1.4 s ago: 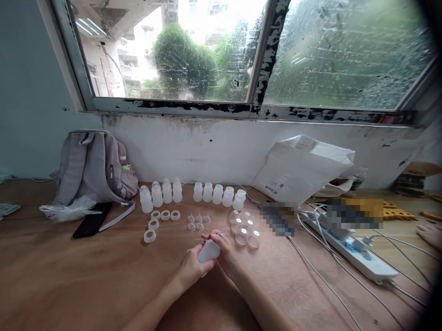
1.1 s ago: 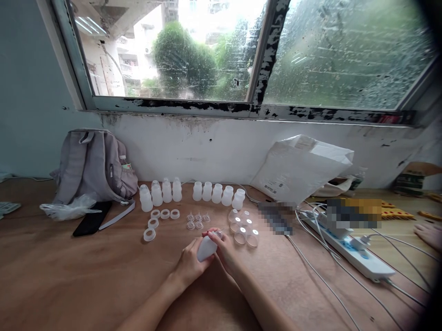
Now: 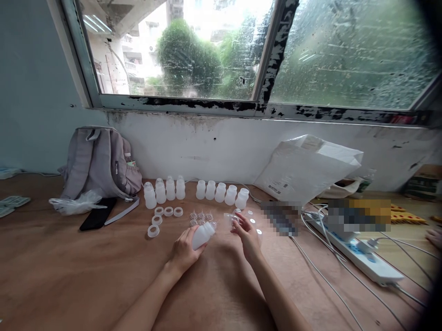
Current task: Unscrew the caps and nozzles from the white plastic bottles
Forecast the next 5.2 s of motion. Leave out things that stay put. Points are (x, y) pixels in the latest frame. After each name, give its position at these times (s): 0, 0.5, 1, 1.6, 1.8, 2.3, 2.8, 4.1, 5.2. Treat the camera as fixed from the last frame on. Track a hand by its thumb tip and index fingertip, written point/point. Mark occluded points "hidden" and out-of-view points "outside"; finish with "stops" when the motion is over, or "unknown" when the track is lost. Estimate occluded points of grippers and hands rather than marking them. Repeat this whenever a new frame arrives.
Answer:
white plastic baby bottle: (200, 237) (202, 239) (202, 240) (202, 242) (203, 242) (207, 254) (203, 256) (204, 234) (206, 238)
white collar with clear nipple: (210, 228) (212, 231) (212, 232) (213, 233) (214, 234) (220, 252) (216, 256) (211, 223) (207, 224)
clear dome cap: (230, 222) (220, 226) (218, 229) (219, 229) (220, 229) (227, 251) (222, 257) (213, 218) (207, 218)
left hand: (203, 243)/(200, 227) (204, 247)/(203, 229) (204, 248)/(204, 229) (208, 251)/(207, 233) (208, 251)/(207, 234) (208, 265)/(212, 243) (202, 268)/(210, 246) (206, 244)/(202, 223) (208, 226)/(212, 216)
right hand: (234, 221)/(235, 213) (227, 229)/(226, 215) (225, 227)/(224, 219) (226, 231)/(226, 217) (226, 232)/(225, 218) (222, 233)/(216, 237) (213, 238)/(209, 240) (216, 233)/(213, 231) (214, 233)/(213, 234)

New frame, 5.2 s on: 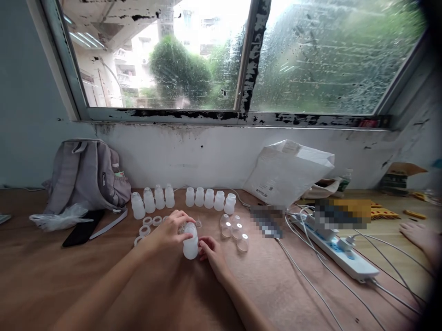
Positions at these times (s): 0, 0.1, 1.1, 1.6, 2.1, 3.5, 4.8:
white plastic baby bottle: (191, 246) (191, 240) (179, 198) stops
white collar with clear nipple: (190, 232) (189, 226) hidden hidden (179, 188) stops
clear dome cap: (189, 226) (188, 218) hidden hidden (179, 185) stops
white screw ring: (138, 242) (138, 242) (138, 242) (138, 242) (138, 242) hidden (179, 249)
clear silicone nipple: (190, 231) (190, 231) (190, 231) (190, 231) (190, 231) (198, 232) (183, 249)
left hand: (191, 234)/(196, 223) (189, 222)/(194, 212) (180, 190)/(182, 186) (180, 189)/(182, 183) (179, 227)/(184, 223) (176, 255)/(185, 251) (181, 256)/(182, 242)
right hand: (200, 241)/(199, 242) (200, 241)/(199, 242) (200, 242)/(199, 242) (199, 242)/(199, 243) (201, 242)/(198, 242) (198, 232)/(201, 230) (184, 251)/(183, 240)

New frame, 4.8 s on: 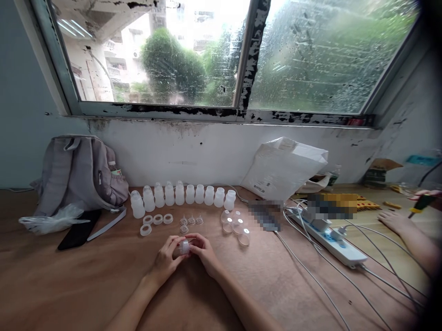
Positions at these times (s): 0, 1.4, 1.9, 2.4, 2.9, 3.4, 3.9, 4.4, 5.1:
white screw ring: (183, 247) (195, 235) (192, 239) (192, 241) stops
clear silicone nipple: (187, 246) (195, 234) (191, 238) (192, 241) stops
left hand: (186, 254)/(187, 240) (193, 239)/(195, 230) (190, 243)/(193, 237) (191, 237)/(194, 238) (193, 238)/(194, 239) (192, 238)/(193, 243) stops
right hand: (189, 248)/(187, 238) (198, 239)/(197, 230) (195, 244)/(195, 238) (194, 236)/(193, 237) (196, 235)/(194, 240) (194, 236)/(195, 242) stops

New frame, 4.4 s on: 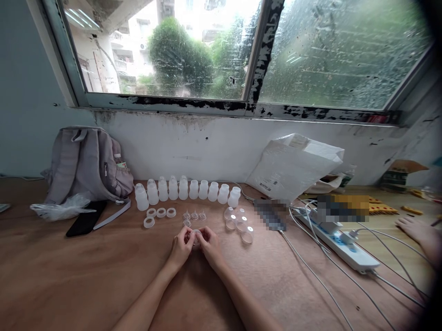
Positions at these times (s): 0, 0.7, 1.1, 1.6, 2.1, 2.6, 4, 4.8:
white screw ring: (194, 238) (194, 237) (194, 235) (193, 236) (191, 234) (186, 236) (209, 215) (203, 217)
clear silicone nipple: (194, 237) (194, 237) (194, 235) (194, 237) (195, 235) (188, 237) (212, 221) (206, 222)
white plastic baby bottle: (193, 189) (193, 189) (193, 189) (193, 189) (193, 189) (193, 189) (194, 189) (184, 234)
left hand: (195, 233)/(195, 238) (194, 234)/(193, 238) (193, 237)/(194, 235) (191, 237)/(192, 234) (188, 228)/(194, 225) (185, 227)/(187, 237) (197, 189)/(198, 187) (193, 234)/(186, 220)
right hand: (197, 232)/(196, 236) (197, 234)/(196, 237) (198, 238)/(195, 236) (195, 237)/(194, 236) (198, 230)/(198, 234) (191, 239)/(189, 251) (213, 221)/(211, 226) (208, 223)/(206, 225)

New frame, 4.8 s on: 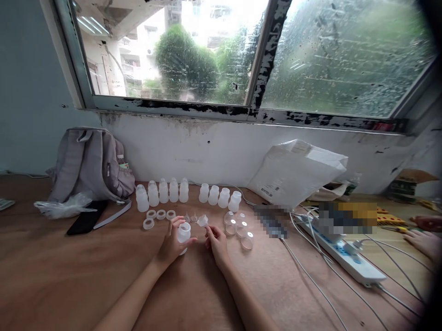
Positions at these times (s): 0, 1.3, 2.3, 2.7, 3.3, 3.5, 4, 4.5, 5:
white screw ring: (202, 221) (202, 238) (202, 242) (205, 237) (210, 240) (212, 238) (213, 240) (207, 234) (203, 229)
clear silicone nipple: (206, 225) (208, 237) (208, 241) (210, 236) hidden hidden hidden hidden (206, 224)
white plastic baby bottle: (183, 237) (188, 242) (188, 244) (192, 242) (200, 246) (199, 254) (202, 257) (202, 252) (194, 239)
clear dome cap: (247, 242) (247, 242) (247, 242) (247, 242) (247, 242) (247, 242) (247, 242) (247, 242) (237, 231)
left hand: (192, 237)/(185, 222) (191, 251)/(193, 234) (192, 254)/(194, 236) (195, 250)/(196, 231) (207, 258)/(205, 241) (200, 245)/(210, 255) (209, 261)/(212, 260) (205, 261)/(207, 240) (197, 247)/(194, 228)
right hand: (208, 227)/(205, 229) (211, 234)/(212, 242) (210, 234)/(215, 246) (213, 230)/(217, 243) (209, 232)/(208, 235) (213, 234)/(206, 227) (212, 234)/(206, 230) (208, 235)/(208, 236) (232, 227)/(233, 224)

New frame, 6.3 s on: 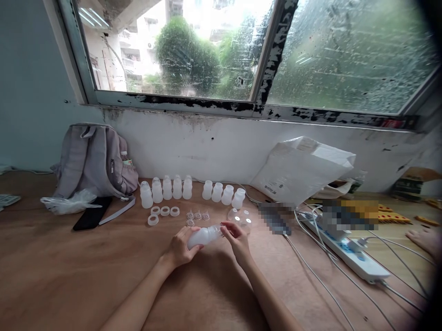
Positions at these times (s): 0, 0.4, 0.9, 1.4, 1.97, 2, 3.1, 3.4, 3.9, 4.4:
white screw ring: (213, 233) (212, 234) (215, 240) (219, 251) (220, 253) (220, 252) (208, 223) (203, 190) (200, 183) (197, 181)
clear silicone nipple: (218, 230) (218, 234) (221, 239) (226, 252) (226, 252) (226, 253) (213, 220) (206, 185) hidden hidden
white plastic baby bottle: (200, 238) (199, 239) (201, 243) (202, 252) (204, 255) (204, 254) (196, 232) (196, 199) (198, 191) (196, 190)
clear dome cap: (224, 229) (220, 233) (223, 238) (227, 251) (227, 252) (228, 252) (214, 219) (205, 184) (199, 179) (197, 177)
left hand: (201, 246)/(202, 230) (200, 246)/(201, 231) (201, 250)/(205, 235) (203, 262)/(208, 242) (206, 264)/(211, 246) (206, 264)/(211, 245) (196, 236)/(197, 222) (186, 225)/(184, 211) (165, 219)/(169, 214) (163, 221)/(164, 216)
right hand: (223, 228)/(223, 224) (221, 230)/(220, 226) (223, 228)/(221, 233) (221, 230)/(216, 242) (221, 232)/(217, 242) (221, 232)/(217, 242) (216, 219)/(214, 214) (206, 187)/(208, 178) (199, 183)/(198, 176) (198, 183)/(198, 176)

